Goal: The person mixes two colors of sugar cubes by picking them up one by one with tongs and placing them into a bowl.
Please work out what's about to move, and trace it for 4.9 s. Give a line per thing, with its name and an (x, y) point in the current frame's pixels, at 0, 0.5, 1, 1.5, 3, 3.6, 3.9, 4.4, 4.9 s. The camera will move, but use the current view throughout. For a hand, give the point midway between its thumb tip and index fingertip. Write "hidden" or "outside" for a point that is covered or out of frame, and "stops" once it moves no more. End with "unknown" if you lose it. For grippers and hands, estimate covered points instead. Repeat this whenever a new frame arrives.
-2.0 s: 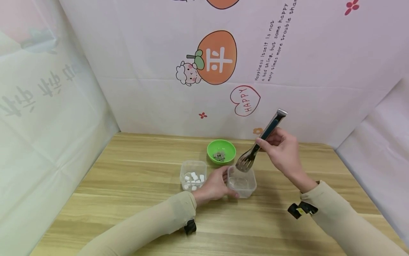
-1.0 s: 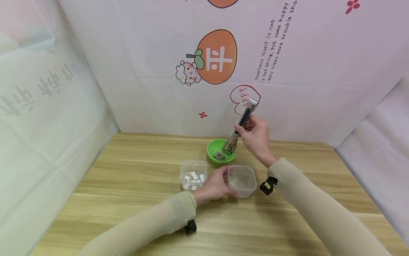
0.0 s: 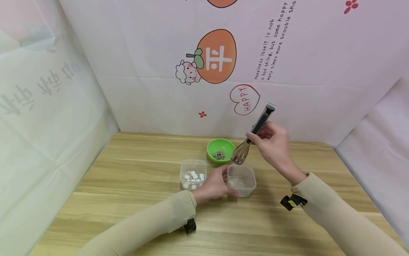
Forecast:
metal tongs with dark teal handle: (254, 133) (258, 149) (251, 159) (251, 157) (250, 158) (255, 152) (259, 141) (251, 127) (240, 125)
right hand: (254, 131) (258, 148) (252, 160) (251, 160) (251, 158) (255, 151) (259, 139) (252, 124) (241, 123)

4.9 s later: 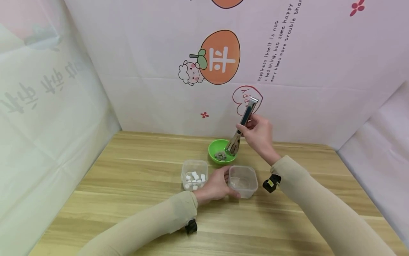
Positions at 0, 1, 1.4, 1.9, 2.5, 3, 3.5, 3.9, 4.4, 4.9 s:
metal tongs with dark teal handle: (242, 126) (256, 142) (255, 156) (252, 161) (250, 159) (253, 156) (253, 158) (253, 160) (257, 156) (264, 144)
right hand: (244, 124) (256, 139) (255, 155) (252, 164) (251, 161) (254, 156) (255, 157) (254, 160) (258, 154) (265, 141)

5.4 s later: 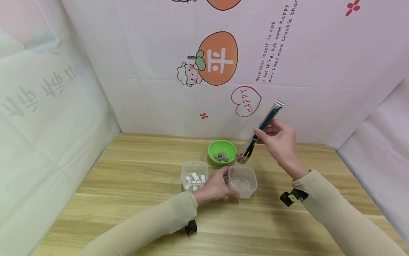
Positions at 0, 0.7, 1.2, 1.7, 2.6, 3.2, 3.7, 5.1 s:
metal tongs with dark teal handle: (260, 132) (249, 125) (245, 126) (255, 131) (250, 158) (247, 158) (250, 157) (259, 149)
right hand: (261, 129) (250, 121) (246, 122) (255, 128) (251, 159) (248, 158) (251, 157) (259, 147)

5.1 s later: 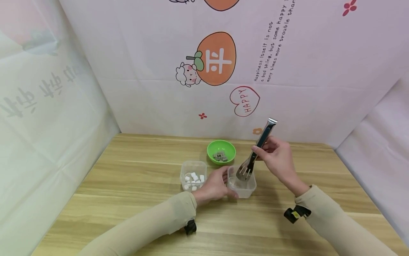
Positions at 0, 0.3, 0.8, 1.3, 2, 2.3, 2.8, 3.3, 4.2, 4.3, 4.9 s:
metal tongs with dark teal handle: (258, 149) (259, 144) (257, 136) (250, 128) (242, 127) (249, 127) (255, 140) (251, 155) stops
right hand: (258, 147) (260, 142) (258, 132) (250, 123) (243, 123) (250, 123) (256, 137) (252, 154) stops

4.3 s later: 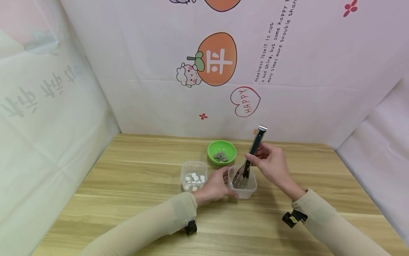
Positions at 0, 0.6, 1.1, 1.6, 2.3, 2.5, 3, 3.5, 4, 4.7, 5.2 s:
metal tongs with dark teal handle: (251, 156) (250, 158) (257, 148) (258, 137) (249, 127) (246, 127) (247, 126) (263, 135) (276, 149) (294, 170) (302, 189)
right hand: (251, 155) (251, 157) (258, 145) (259, 134) (250, 122) (248, 123) (249, 122) (263, 131) (277, 145) (294, 166) (302, 183)

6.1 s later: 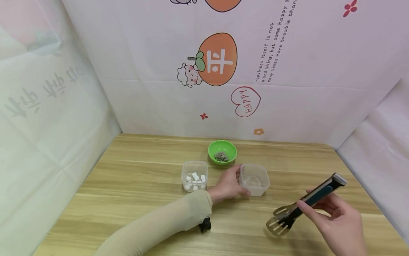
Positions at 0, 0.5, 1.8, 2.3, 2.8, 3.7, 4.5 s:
metal tongs with dark teal handle: (305, 203) (305, 207) (298, 207) (300, 208) (300, 208) (295, 202) (287, 196)
left hand: (252, 180) (255, 180) (245, 169) (255, 178) (255, 176) (189, 160) (192, 175)
right hand: (305, 196) (305, 200) (299, 201) (301, 203) (301, 202) (296, 196) (289, 190)

